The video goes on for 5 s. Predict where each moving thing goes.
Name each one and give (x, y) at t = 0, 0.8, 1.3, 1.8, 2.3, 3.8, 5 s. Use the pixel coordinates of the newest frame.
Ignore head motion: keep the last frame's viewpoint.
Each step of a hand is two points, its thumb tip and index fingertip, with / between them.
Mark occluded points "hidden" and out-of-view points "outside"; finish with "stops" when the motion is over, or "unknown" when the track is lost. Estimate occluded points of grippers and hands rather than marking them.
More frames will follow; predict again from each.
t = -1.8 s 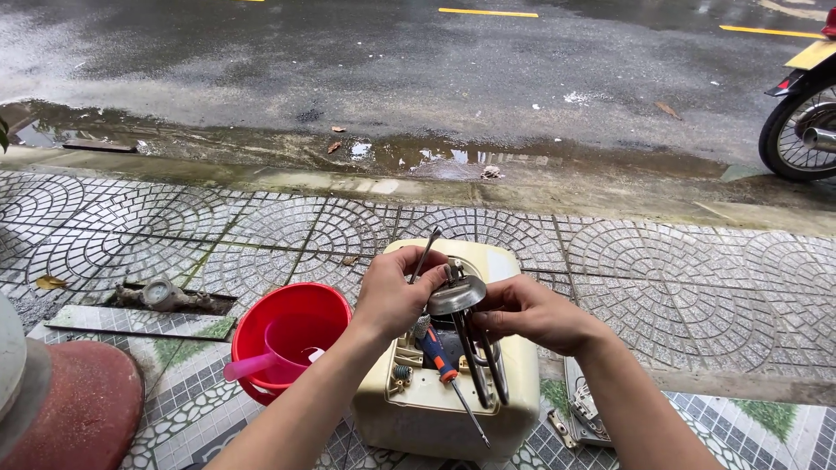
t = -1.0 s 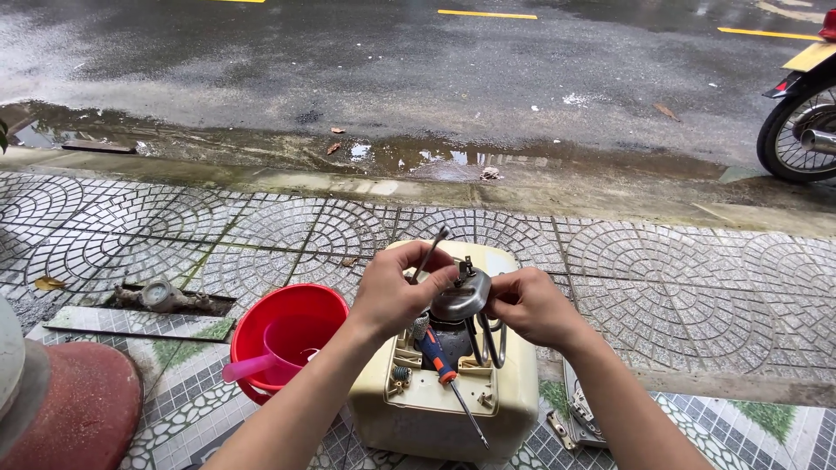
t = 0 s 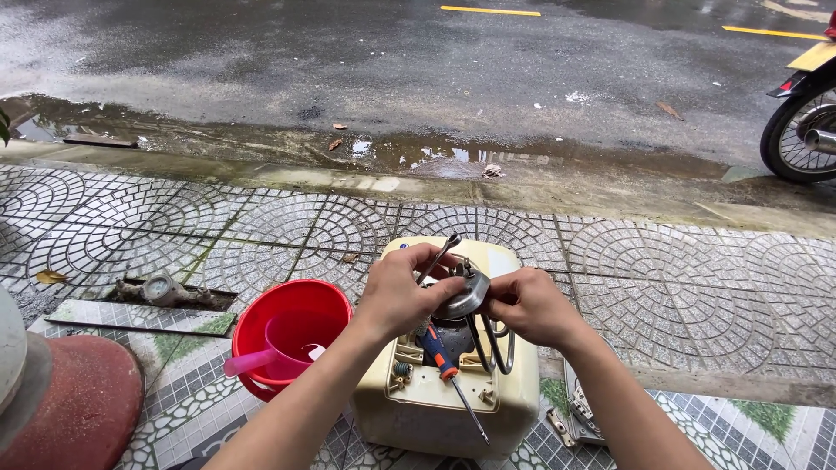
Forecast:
metal heating element with flange: (478, 319) (493, 305) (500, 312) (517, 279) (505, 313) (508, 345) (517, 357)
small steel wrench: (432, 265) (418, 297) (416, 243) (462, 275) stops
gray mesh scouring cloth: hidden (417, 287) (458, 272) (471, 302) (471, 326) (446, 343) (457, 339)
left hand: (463, 286)/(459, 264) (431, 317)/(419, 313) (447, 245)/(445, 250) (479, 276)/(483, 273) (475, 280)/(474, 277) (477, 283)/(478, 278) (470, 292)/(474, 288)
right hand: (477, 305)/(469, 308) (496, 293)/(487, 292) (489, 307)/(490, 305) (477, 286)/(488, 275) (482, 260)/(480, 292) (486, 261)/(485, 313) (476, 261)/(482, 322)

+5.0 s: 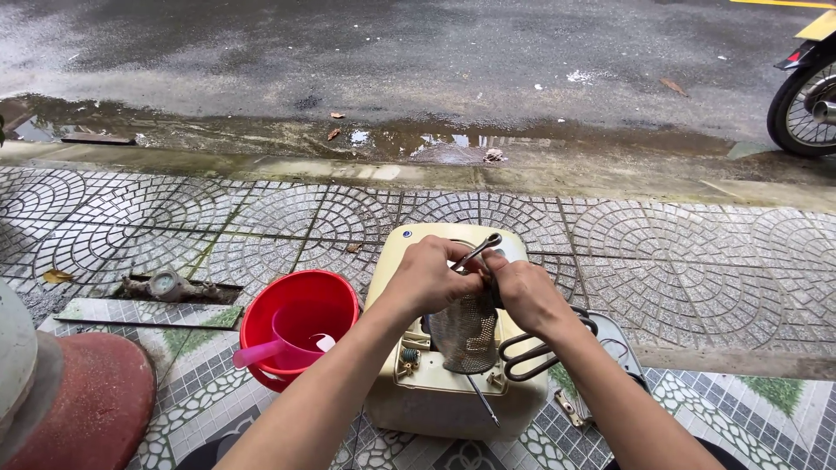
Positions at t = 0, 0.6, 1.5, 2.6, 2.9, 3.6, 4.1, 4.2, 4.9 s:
metal heating element with flange: (525, 342) (525, 345) (557, 330) (561, 328) (556, 329) (526, 331) (522, 317) (519, 324) (505, 301)
small steel wrench: (468, 257) (453, 253) (440, 248) (446, 253) (441, 247) (439, 246) (450, 247) stops
left hand: (476, 279)/(480, 275) (457, 268)/(465, 266) (466, 276)/(459, 272) (478, 272)/(465, 275) (477, 268)/(462, 271) (477, 262)/(466, 262) (487, 263)/(475, 264) (485, 259)/(473, 262) (488, 268)/(480, 265)
right hand: (481, 247)/(488, 308) (473, 261)/(495, 321) (465, 263)/(485, 314) (476, 258)/(491, 317) (472, 258)/(494, 314) (474, 243)/(490, 301) (478, 241)/(493, 293) (480, 247)/(495, 299) (479, 254)/(501, 299)

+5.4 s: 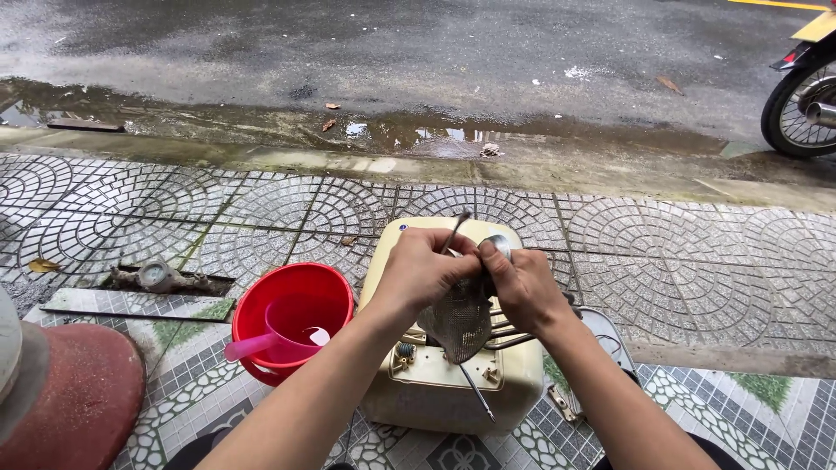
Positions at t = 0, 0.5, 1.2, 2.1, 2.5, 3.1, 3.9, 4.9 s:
metal heating element with flange: (503, 307) (502, 310) (513, 305) (524, 279) (511, 282) (510, 273) (487, 299) (467, 253)
small steel wrench: (449, 239) (438, 234) (460, 242) (394, 197) (451, 239) (401, 192) (465, 253) (390, 228)
gray mesh scouring cloth: (458, 316) (456, 313) (474, 296) (415, 256) (459, 291) (442, 264) (482, 221) (418, 277)
left hand: (484, 266)/(479, 260) (479, 261)/(472, 257) (494, 249)/(472, 258) (434, 193)/(432, 211) (478, 245)/(464, 266) (441, 187)/(428, 221) (460, 246)/(476, 218) (410, 239)/(402, 247)
right hand: (484, 246)/(503, 296) (484, 242)/(501, 297) (508, 221)/(503, 282) (525, 207)/(514, 279) (510, 218)/(507, 282) (517, 220)/(513, 273) (521, 207)/(462, 250) (472, 264)/(509, 274)

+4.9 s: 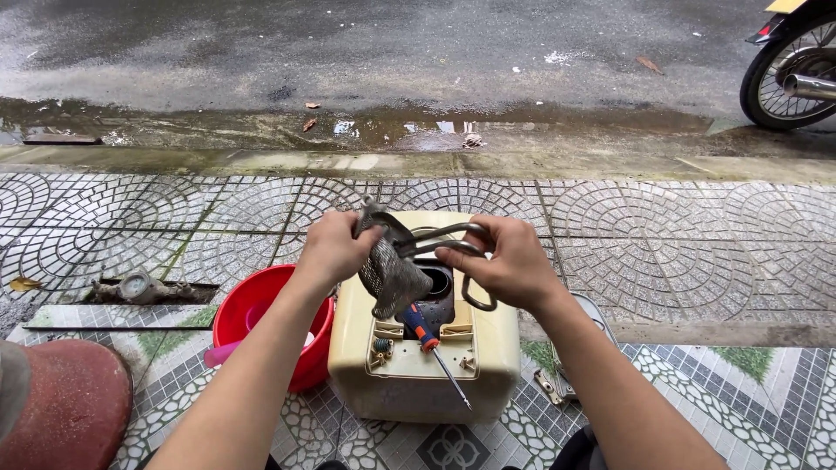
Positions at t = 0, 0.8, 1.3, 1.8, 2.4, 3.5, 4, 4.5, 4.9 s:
metal heating element with flange: (434, 244) (466, 251) (475, 248) (478, 248) (481, 245) (488, 250) (479, 275) (464, 296) (456, 277)
small steel wrench: (358, 225) (407, 267) (417, 279) (413, 278) (357, 272) (419, 280) (396, 249) hidden hidden
gray mesh scouring cloth: (389, 272) (421, 272) (425, 258) (418, 242) (421, 241) (430, 247) (411, 253) (406, 332) (408, 303)
left hand: (379, 234)/(372, 243) (408, 292)/(416, 254) (405, 276)/(428, 273) (414, 272)/(433, 270) (417, 262)/(426, 265) (424, 273)/(437, 271) (425, 276)/(405, 260) (422, 302)/(423, 302) (406, 275)/(398, 275)
right hand: (436, 255)/(473, 262) (435, 252)/(499, 264) (463, 252)/(521, 262) (471, 254)/(530, 260) (473, 248)/(528, 261) (484, 251)/(529, 262) (481, 267)/(529, 268) (461, 300)/(507, 293) (448, 289)/(498, 285)

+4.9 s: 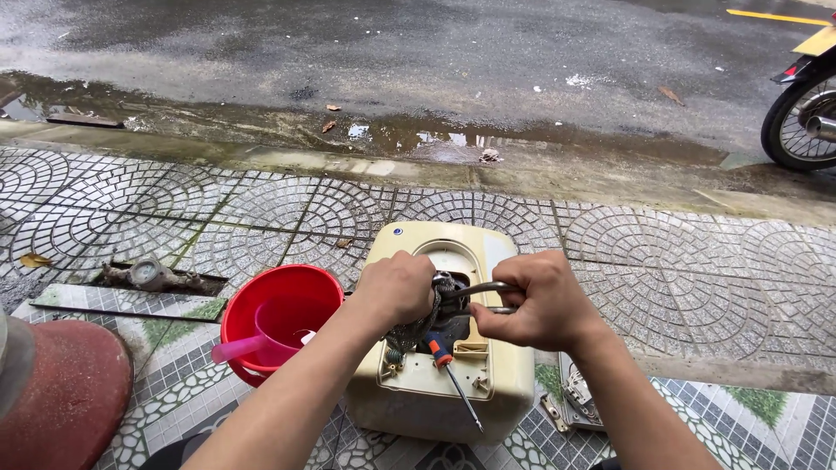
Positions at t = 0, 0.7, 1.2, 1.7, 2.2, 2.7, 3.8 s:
metal heating element with flange: (479, 295) (496, 271) (492, 291) (490, 282) (486, 273) (482, 273) (484, 250)
small steel wrench: hidden (408, 233) (418, 268) (430, 264) (424, 252) (428, 253) (432, 257)
gray mesh scouring cloth: (425, 317) (429, 260) (443, 287) (442, 278) (437, 287) (437, 284) (429, 226)
left hand: (425, 289)/(416, 287) (424, 252)/(421, 246) (431, 283)/(429, 261) (413, 289)/(425, 264) (433, 291)/(418, 262) (414, 285)/(423, 263) (440, 259)/(425, 263)
right hand: (474, 309)/(527, 309) (497, 278)/(555, 290) (489, 307)/(547, 310) (485, 294)/(540, 299) (480, 275)/(537, 294) (487, 267)/(543, 289) (490, 244)/(544, 284)

